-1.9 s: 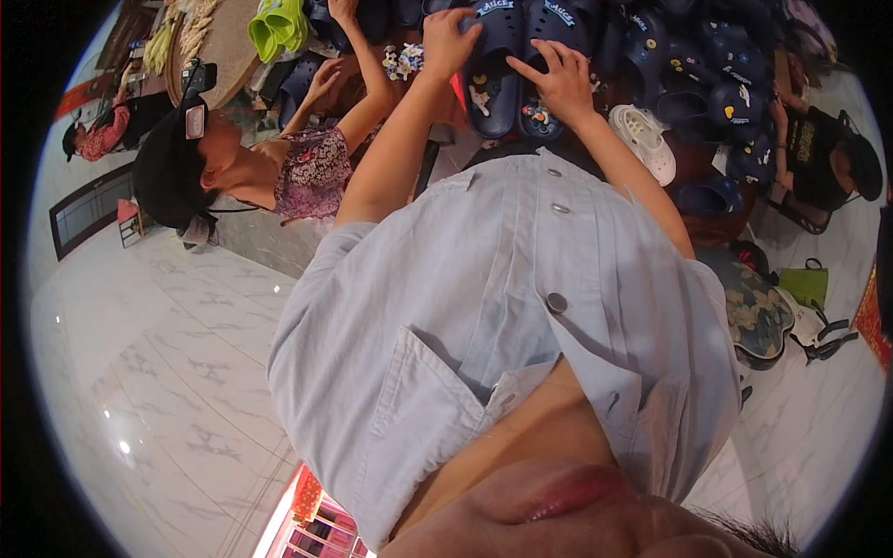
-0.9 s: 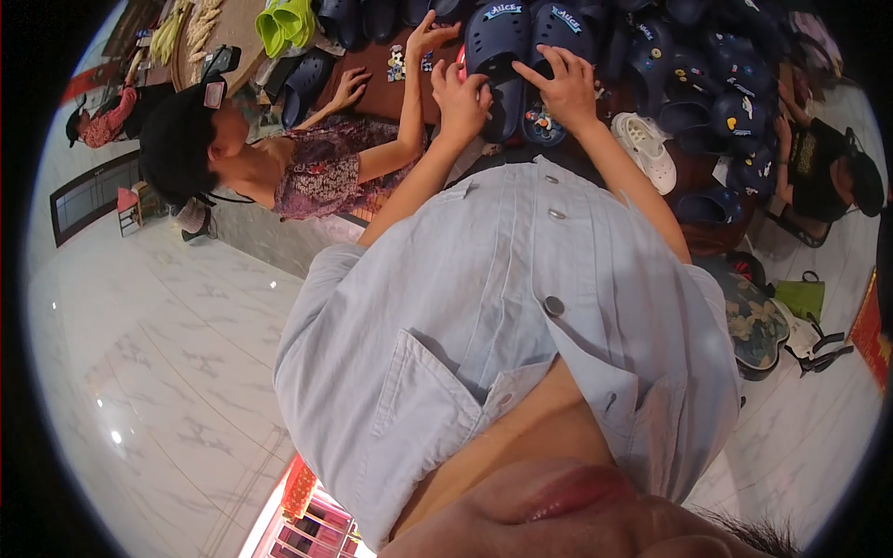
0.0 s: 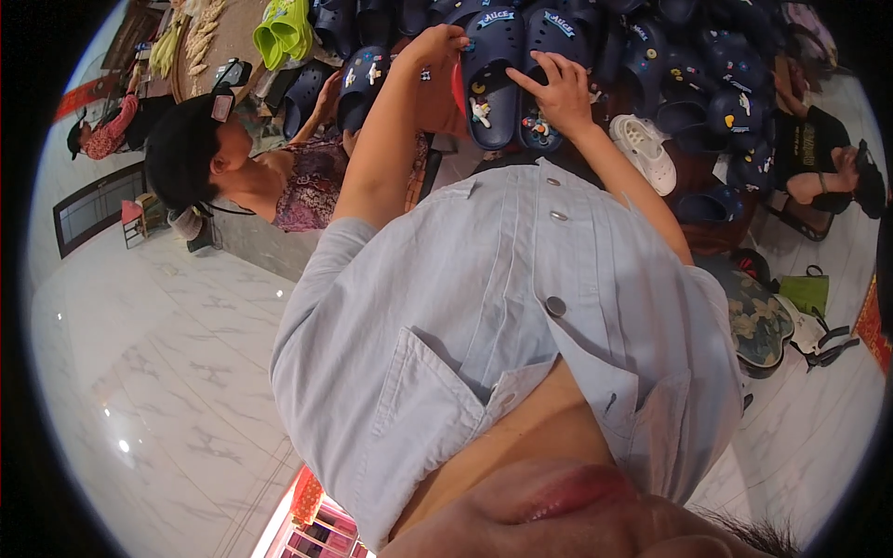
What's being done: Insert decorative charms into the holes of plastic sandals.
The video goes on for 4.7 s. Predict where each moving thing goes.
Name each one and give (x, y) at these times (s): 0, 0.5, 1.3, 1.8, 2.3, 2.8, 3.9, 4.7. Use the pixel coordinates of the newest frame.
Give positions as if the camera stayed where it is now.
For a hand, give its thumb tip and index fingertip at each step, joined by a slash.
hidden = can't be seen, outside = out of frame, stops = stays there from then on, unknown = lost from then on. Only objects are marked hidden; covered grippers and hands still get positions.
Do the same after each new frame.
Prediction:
left hand: (468, 42)/(462, 46) (466, 48)/(449, 51) (465, 33)/(461, 29) (481, 34)/(477, 33) (469, 38)/(466, 29) (471, 41)/(471, 36) (453, 62)/(471, 45) (452, 64)/(458, 43)

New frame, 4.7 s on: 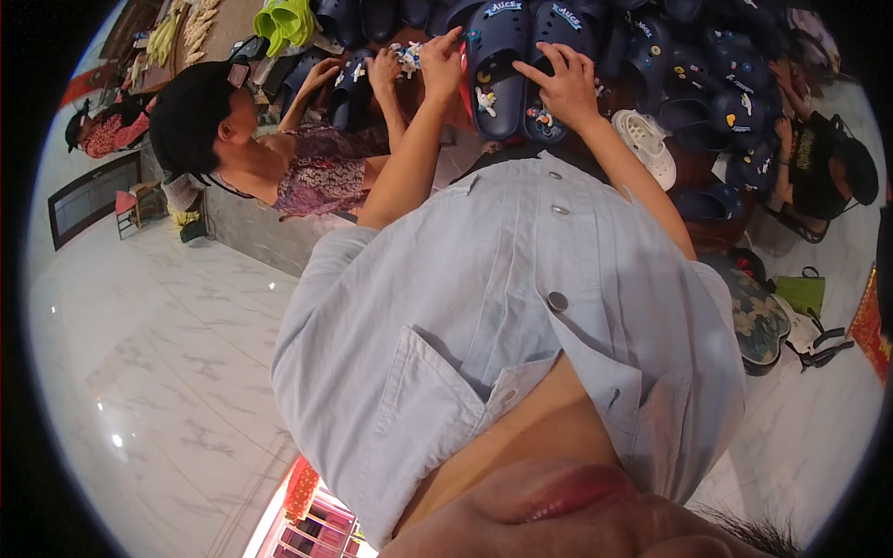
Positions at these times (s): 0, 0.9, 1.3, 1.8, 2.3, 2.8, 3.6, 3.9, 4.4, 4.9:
blue flower-shaped charm: hidden hidden hidden hidden hidden hidden hidden (595, 61) (583, 48) (579, 47)
left hand: (457, 52)/(464, 32) (486, 85)/(487, 75) (485, 81)/(487, 66) (541, 64)/(546, 38) (536, 70)/(543, 42) stops
right hand: (547, 84)/(517, 67) (574, 90)/(569, 78) (564, 123)/(569, 108) (564, 119)/(568, 105) (576, 97)/(578, 83) (576, 95)/(577, 85) (570, 90)/(573, 81) (596, 68)/(593, 63) (583, 54)/(585, 51) (588, 61)/(583, 51)

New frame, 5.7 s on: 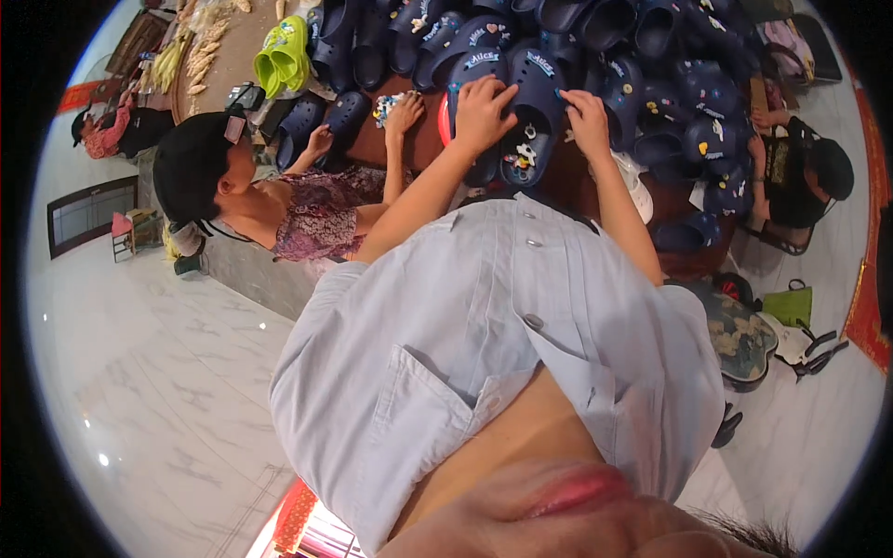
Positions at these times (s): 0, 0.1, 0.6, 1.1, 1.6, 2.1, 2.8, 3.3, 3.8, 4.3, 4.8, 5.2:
small dark charm: hidden hidden hidden hidden hidden hidden hidden hidden hidden hidden (527, 147) (547, 84)
right hand: (573, 110)/(563, 94) (573, 112)/(563, 96) (568, 109)/(559, 99) (562, 112)/(559, 103) (570, 125)/(564, 90) (566, 112)/(558, 89) (569, 130)/(565, 106) (576, 129)/(572, 117) (527, 176)/(524, 166) (529, 182)/(525, 171) (533, 154)/(532, 145) (553, 94)/(550, 82)

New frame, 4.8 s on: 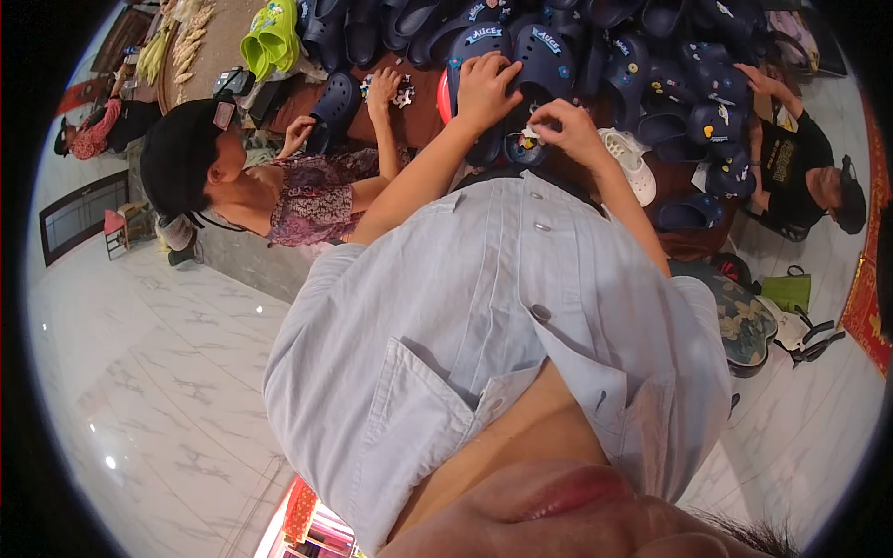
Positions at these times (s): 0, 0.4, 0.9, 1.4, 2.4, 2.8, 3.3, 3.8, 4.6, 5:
small dark charm: (532, 123) (552, 59) (531, 46) (530, 42) (533, 51) (533, 46) (531, 38) hidden hidden hidden
right hand: (538, 130)/(537, 120) (558, 69)/(555, 57) (538, 51)/(530, 42) (535, 50)/(532, 38) (544, 56)/(534, 50) (532, 49)/(535, 41) (532, 51)/(532, 31) (540, 54)/(524, 19) (589, 145)/(592, 138) (526, 154)/(524, 143)

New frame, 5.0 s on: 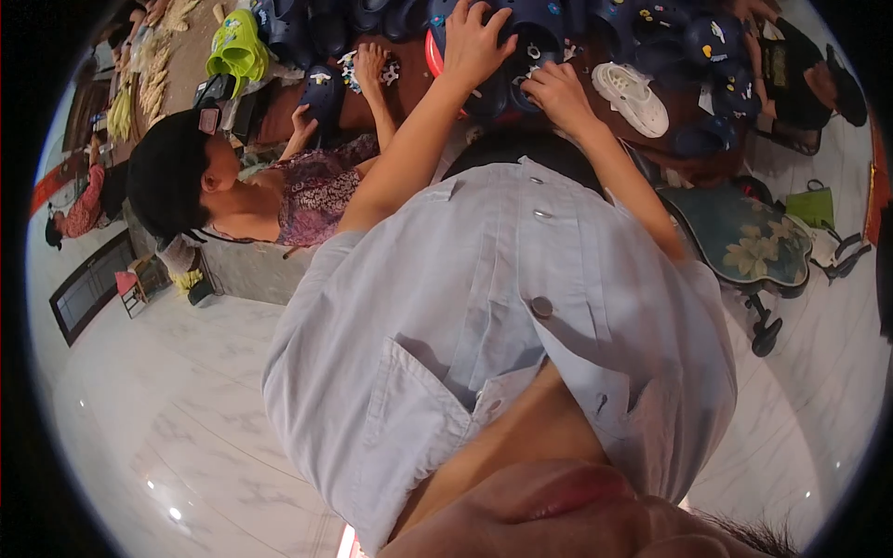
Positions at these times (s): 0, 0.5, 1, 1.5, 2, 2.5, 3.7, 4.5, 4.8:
light blue oblong charm: hidden hidden hidden (517, 86) (566, 25) (509, 8) (503, 13) stops
left hand: (515, 40)/(512, 13) (456, 107)/(454, 82) (483, 124)/(480, 102) (461, 98)/(459, 77) (481, 50)/(480, 28) (511, 48)/(510, 21) (510, 47)/(509, 23) (509, 48)/(508, 22) (495, 42)/(486, 18)
right hand: (532, 100)/(527, 90) (524, 99)/(515, 97) (513, 96)/(509, 93) (529, 88)/(522, 82) (567, 29)/(565, 25) (513, 8)/(512, 4) (504, 11)/outside (507, 11)/(504, 3) (558, 35)/(558, 28)

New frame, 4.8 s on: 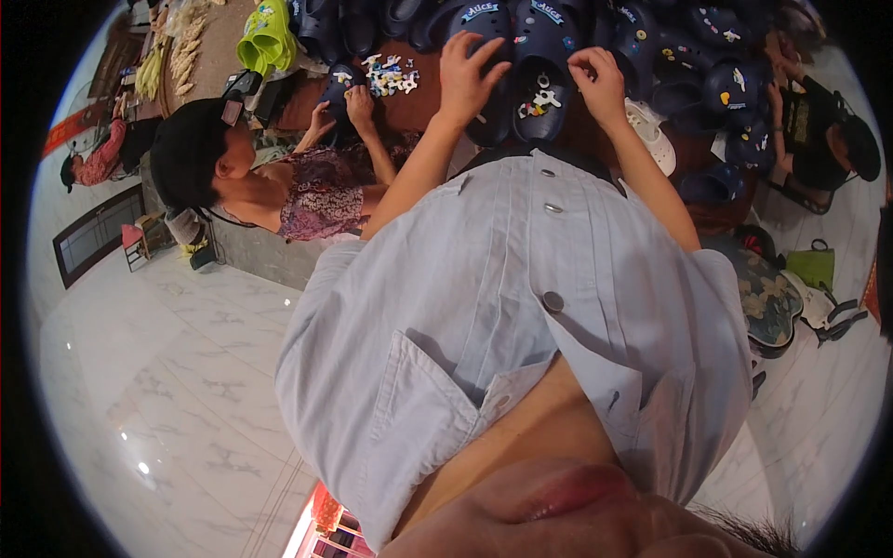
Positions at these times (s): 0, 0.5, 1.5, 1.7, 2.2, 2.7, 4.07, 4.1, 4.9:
red and white charm: hidden hidden hidden hidden (542, 108) (543, 73) (500, 32) (499, 30) (495, 25)
left hand: (507, 68)/(501, 44) (455, 82)/(459, 67) (471, 88)/(470, 74) (474, 93)/(471, 80) (472, 92)/(471, 78) (527, 83)/(528, 68) (487, 32)/(491, 32) (488, 31)/(491, 32) (491, 26)/(482, 23)
right hand: (571, 68)/(572, 61) (543, 115)/(542, 102) (547, 110)/(546, 101) (538, 118)/(540, 107) (545, 112)/(548, 106) (555, 77)/(551, 73) (562, 76)/(558, 67) (562, 77)/(558, 67) (503, 60)/(506, 26)

